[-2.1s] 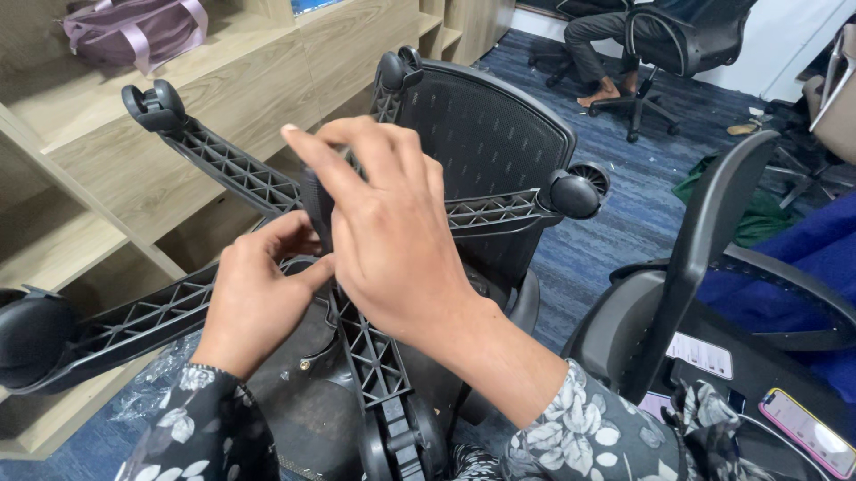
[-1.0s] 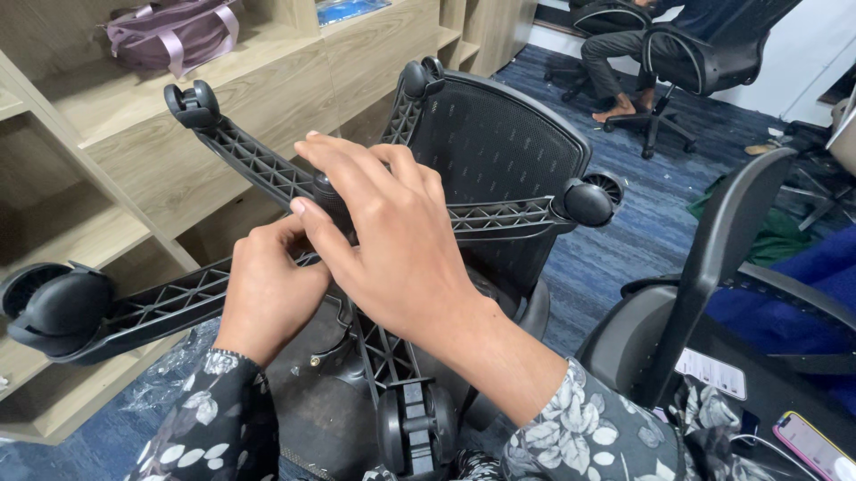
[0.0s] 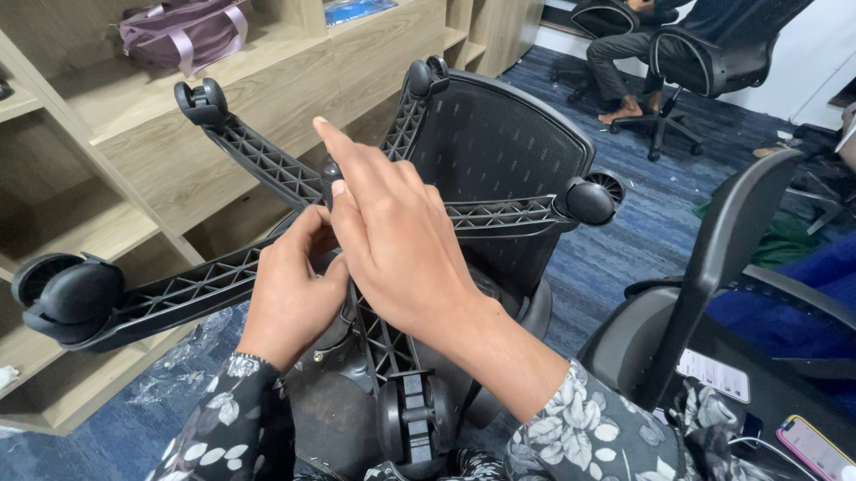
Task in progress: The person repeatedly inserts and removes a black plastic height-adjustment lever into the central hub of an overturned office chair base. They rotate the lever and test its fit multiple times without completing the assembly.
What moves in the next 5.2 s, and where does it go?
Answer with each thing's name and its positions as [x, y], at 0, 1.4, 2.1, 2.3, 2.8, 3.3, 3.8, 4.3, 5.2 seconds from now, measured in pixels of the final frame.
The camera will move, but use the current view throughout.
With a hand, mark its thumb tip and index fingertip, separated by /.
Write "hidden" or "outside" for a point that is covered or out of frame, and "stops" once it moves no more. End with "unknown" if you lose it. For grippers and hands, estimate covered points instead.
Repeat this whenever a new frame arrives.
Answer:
black-handled screwdriver: [332, 187] [332, 211] [367, 204] [373, 203] [361, 201] [359, 203] [365, 202] [357, 207] [351, 211]
left hand: [346, 253]/[339, 223] [363, 255]/[362, 228] [363, 270]/[349, 227] [360, 271]/[360, 249] [367, 278]/[356, 252] [363, 277]/[356, 256] stops
right hand: [345, 199]/[330, 129] [334, 254]/[341, 227] [370, 228]/[360, 213] [350, 243]/[371, 223] [366, 236]/[356, 225] [365, 234]/[351, 220] [362, 234]/[351, 224] [367, 235]/[364, 215] [349, 247]/[363, 215]

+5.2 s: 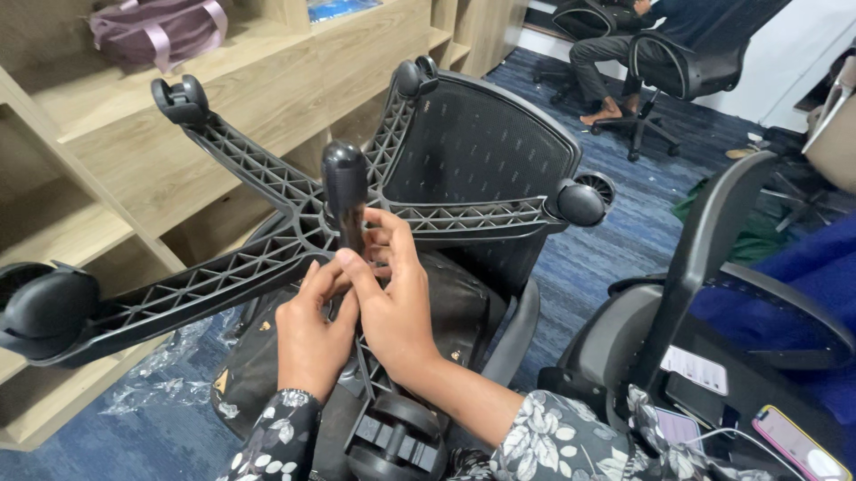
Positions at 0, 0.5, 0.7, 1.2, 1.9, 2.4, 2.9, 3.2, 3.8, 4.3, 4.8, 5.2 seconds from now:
black-handled screwdriver: [348, 214] [354, 228] [357, 227] [341, 221] [373, 223] [360, 220] [363, 237] [343, 228] [344, 221] [342, 223] [350, 239] [357, 239]
left hand: [355, 285]/[352, 261] [352, 290]/[347, 264] [353, 290]/[352, 269] [356, 293]/[352, 273] [354, 293]/[354, 265] [353, 291]/[353, 268] [351, 297]/[351, 273] [352, 295]/[349, 274] [350, 286]/[347, 274] [335, 293]/[345, 273] [343, 295]/[351, 274] [343, 294]/[346, 280]
right hand: [348, 251]/[361, 218] [332, 254]/[334, 241] [335, 256]/[337, 237] [335, 259]/[352, 231] [337, 256]/[347, 224] [335, 251]/[359, 229] [324, 256]/[341, 225] [335, 260]/[348, 217] [336, 257]/[361, 209] [329, 258]/[340, 215] [321, 264]/[342, 230] [318, 263]/[343, 218]

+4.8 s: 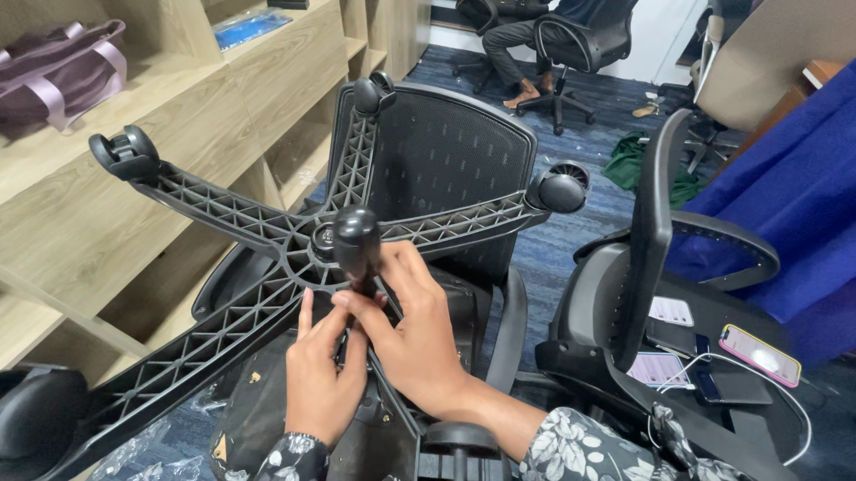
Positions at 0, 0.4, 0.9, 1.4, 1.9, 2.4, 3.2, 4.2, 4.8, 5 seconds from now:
black-handled screwdriver: [360, 263] [366, 262] [347, 261] [314, 265] [341, 262] [361, 253] [310, 261] [345, 256] [365, 267] [373, 262]
right hand: [345, 295]/[357, 257] [343, 295]/[356, 245] [351, 294]/[368, 238] [350, 300]/[340, 256] [349, 301]/[349, 259] [339, 299]/[350, 251] [340, 301]/[333, 264] [348, 297]/[363, 254] [342, 301]/[351, 257] [349, 287]/[345, 251]

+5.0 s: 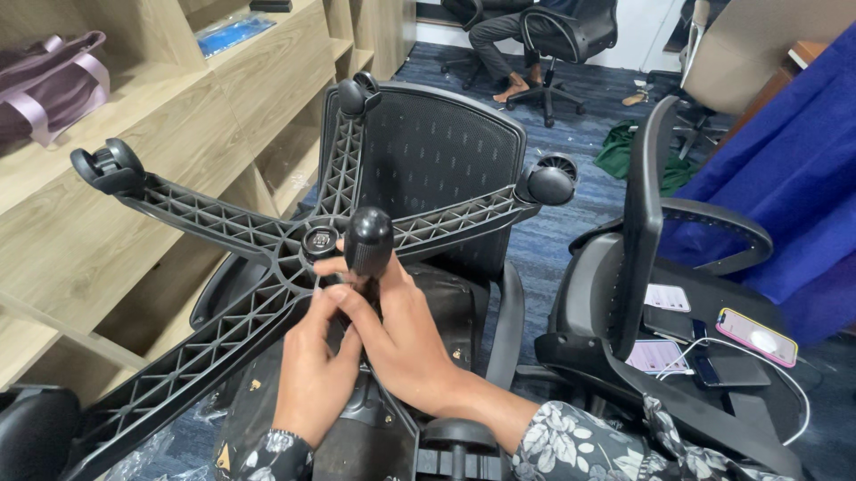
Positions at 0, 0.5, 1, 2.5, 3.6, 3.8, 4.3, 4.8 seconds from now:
black-handled screwdriver: [364, 262] [323, 261] [349, 257] [342, 237] [346, 238] [353, 233] [367, 238] [373, 243]
left hand: [358, 318]/[354, 286] [347, 314]/[341, 302] [353, 318]/[361, 291] [352, 302]/[342, 291] [353, 306]/[353, 283] [354, 304]/[351, 285] [355, 302]/[358, 276] [358, 302]/[350, 293]
right hand: [339, 289]/[334, 252] [327, 304]/[334, 256] [338, 291]/[341, 275] [342, 285]/[348, 245] [348, 277]/[346, 242] [344, 282]/[360, 234] [355, 272]/[355, 239] [349, 274]/[362, 229]

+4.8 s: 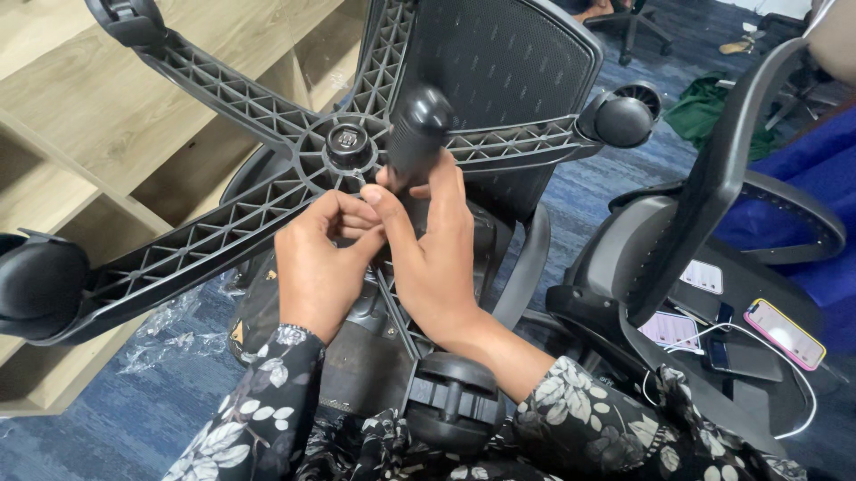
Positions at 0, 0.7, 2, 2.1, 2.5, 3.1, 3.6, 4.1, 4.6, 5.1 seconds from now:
black-handled screwdriver: [409, 160] [407, 162] [382, 132] [379, 123] [437, 114] [456, 155] [457, 173] [461, 190] [472, 190] [480, 193]
left hand: [381, 224]/[374, 213] [371, 224]/[377, 201] [376, 226]/[381, 198] [378, 221]/[380, 189] [423, 242]/[441, 202] [452, 287]/[472, 275] [449, 293]/[460, 279] [447, 307]/[456, 285] [445, 289]/[453, 272] [444, 282]/[465, 257]
right hand: [377, 190]/[401, 140] [365, 194]/[384, 174] [382, 171]/[378, 134] [379, 164]/[379, 121] [442, 137]/[428, 89] [462, 193]/[435, 142] [464, 220]/[433, 161] [459, 253]/[452, 200] [472, 248]/[459, 176] [493, 213]/[494, 130]

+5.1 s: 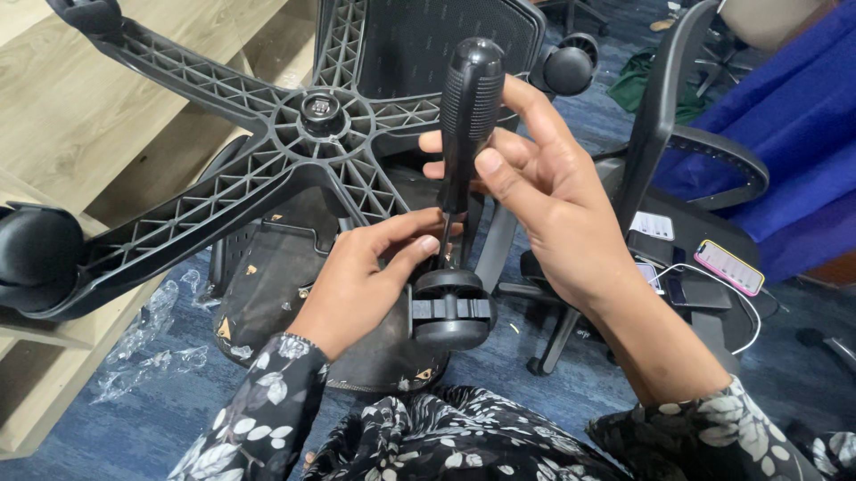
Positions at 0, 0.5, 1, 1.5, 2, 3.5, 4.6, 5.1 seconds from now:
black-handled screwdriver: [463, 147] [483, 138] [468, 150] [473, 150] [470, 152] [456, 184] [457, 174] [482, 163]
left hand: [436, 242]/[452, 217] [453, 258]/[440, 253] [456, 187]/[465, 145] [497, 212]/[480, 140] [486, 213]/[467, 159] [450, 240]/[465, 188] [464, 230]/[436, 198] [477, 222]/[454, 200]
right hand: [479, 156]/[471, 82] [447, 135]/[455, 56] [485, 111]/[483, 9] [483, 96]/[471, 53] [476, 116]/[498, 69] [478, 157]/[456, 63] [489, 140]/[452, 64] [476, 124]/[472, 90]

